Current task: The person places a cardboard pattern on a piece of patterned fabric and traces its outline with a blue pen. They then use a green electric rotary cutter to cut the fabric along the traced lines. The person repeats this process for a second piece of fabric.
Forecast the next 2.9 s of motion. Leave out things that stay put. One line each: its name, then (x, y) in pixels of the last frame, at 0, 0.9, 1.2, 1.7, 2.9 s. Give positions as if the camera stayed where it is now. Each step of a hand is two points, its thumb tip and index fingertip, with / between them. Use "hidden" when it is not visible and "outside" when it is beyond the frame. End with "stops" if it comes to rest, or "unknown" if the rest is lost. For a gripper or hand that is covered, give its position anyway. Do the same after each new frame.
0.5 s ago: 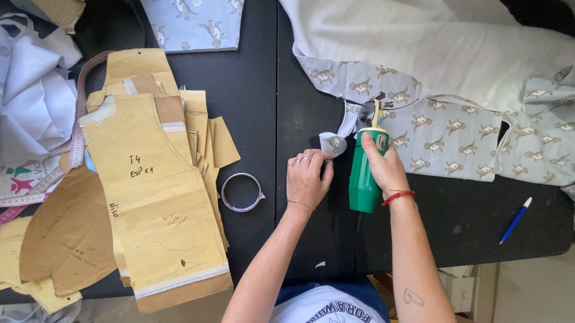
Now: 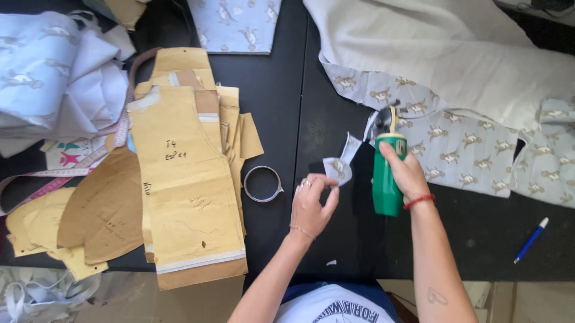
green electric rotary cutter: (388, 165) (380, 179) (382, 163) (385, 172) (413, 209)
curved patterned fabric scrap: (340, 167) (307, 187) (307, 187) (307, 192) (2, 300)
thin fabric offcut strip: (370, 124) (370, 127) (366, 126) (338, 154) hidden
left hand: (336, 190)/(335, 187) (358, 136)/(356, 137) (354, 135)/(352, 137) (335, 164)/(332, 161) (10, 303)/(9, 305)
right hand: (371, 138)/(387, 150) (372, 153)/(390, 165) (374, 137)/(390, 153) (364, 153)/(383, 156) (401, 222)/(424, 211)

